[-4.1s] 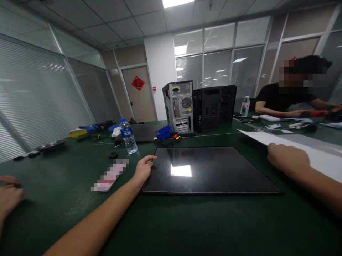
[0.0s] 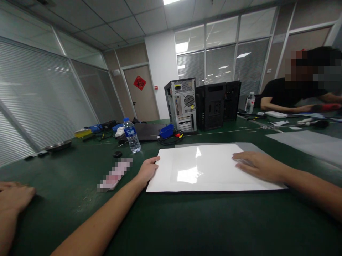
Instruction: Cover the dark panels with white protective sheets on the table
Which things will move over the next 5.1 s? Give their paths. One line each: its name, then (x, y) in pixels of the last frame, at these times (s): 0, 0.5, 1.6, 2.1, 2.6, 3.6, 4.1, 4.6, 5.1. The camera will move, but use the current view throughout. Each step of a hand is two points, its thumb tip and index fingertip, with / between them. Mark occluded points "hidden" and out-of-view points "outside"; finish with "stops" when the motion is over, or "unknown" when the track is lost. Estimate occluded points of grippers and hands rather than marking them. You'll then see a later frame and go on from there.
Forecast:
glossy clear film sheet: (220, 167) (208, 168) (206, 169) (206, 169) (206, 169) (206, 169) (206, 169) (206, 169) hidden
frosted translucent sheet: (315, 146) (315, 146) (315, 146) (315, 146) (292, 146) (297, 149) (246, 160) (232, 163) (213, 169)
right hand: (239, 167)/(233, 159) (235, 175)/(225, 163) (232, 179)/(220, 165) (277, 146)/(284, 135) (274, 154)/(269, 146) (267, 149)/(265, 145) (234, 160)/(225, 151) (239, 161)/(236, 155) (232, 166)/(227, 159)

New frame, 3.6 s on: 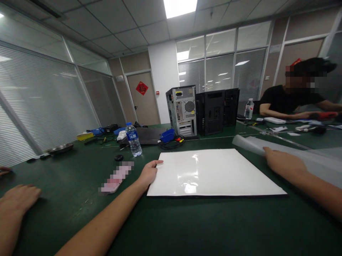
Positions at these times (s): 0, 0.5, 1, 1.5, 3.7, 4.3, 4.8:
frosted translucent sheet: (291, 154) (242, 164) (231, 167) (213, 173) (207, 173) stops
glossy clear film sheet: hidden (322, 159) (322, 159) (322, 159) hidden (255, 167) (232, 172)
right hand: (265, 154)/(264, 150) (233, 165)/(225, 156) (238, 166)/(235, 159) (231, 170)/(226, 163) unknown

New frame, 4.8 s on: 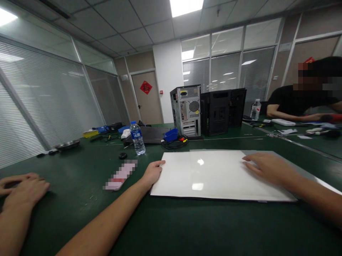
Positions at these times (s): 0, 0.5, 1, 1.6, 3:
glossy clear film sheet: (238, 174) (224, 174) (216, 173) (212, 174) (215, 172)
right hand: (245, 164)/(244, 161) (241, 173)/(237, 170) (237, 179)/(229, 174) (234, 193)/(220, 179) (230, 194)/(212, 183)

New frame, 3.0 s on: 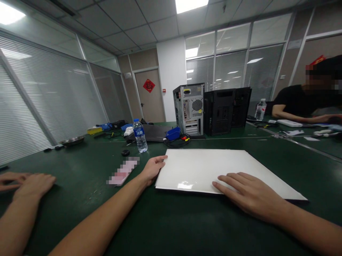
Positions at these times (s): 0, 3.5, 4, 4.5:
white opaque sheet: (218, 171) outside stops
glossy clear film sheet: (218, 171) outside outside (337, 163)
dark flat display panel: (218, 176) (232, 174) (213, 172) (212, 169)
left hand: (166, 164)/(168, 157) (170, 158)/(170, 158) (164, 166)/(163, 157) (163, 168)/(165, 156)
right hand: (232, 193)/(214, 182) (255, 196)/(233, 183) (290, 153)/(298, 150) (292, 161)/(294, 158)

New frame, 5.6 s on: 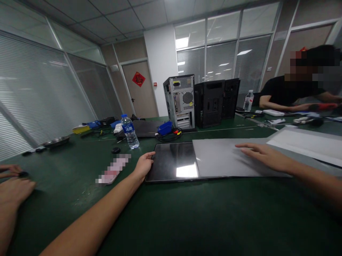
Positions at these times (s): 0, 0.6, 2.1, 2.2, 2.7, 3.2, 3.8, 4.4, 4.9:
frosted translucent sheet: hidden hidden (323, 146) (323, 146) (307, 149) (302, 147) (237, 157) (204, 161) (198, 160)
glossy clear film sheet: hidden (229, 163) (197, 161) (197, 161) (197, 161) (197, 161) (197, 161) hidden hidden

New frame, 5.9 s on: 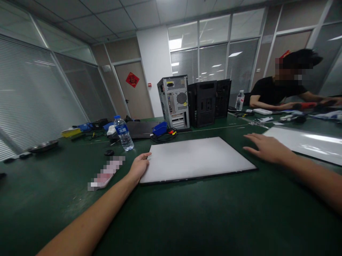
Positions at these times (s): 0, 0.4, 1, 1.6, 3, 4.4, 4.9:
white opaque sheet: (306, 144) (306, 144) (306, 144) (306, 144) (296, 145) (197, 160) (190, 159)
glossy clear film sheet: (306, 144) (294, 145) (279, 147) (206, 168) (192, 160) hidden hidden

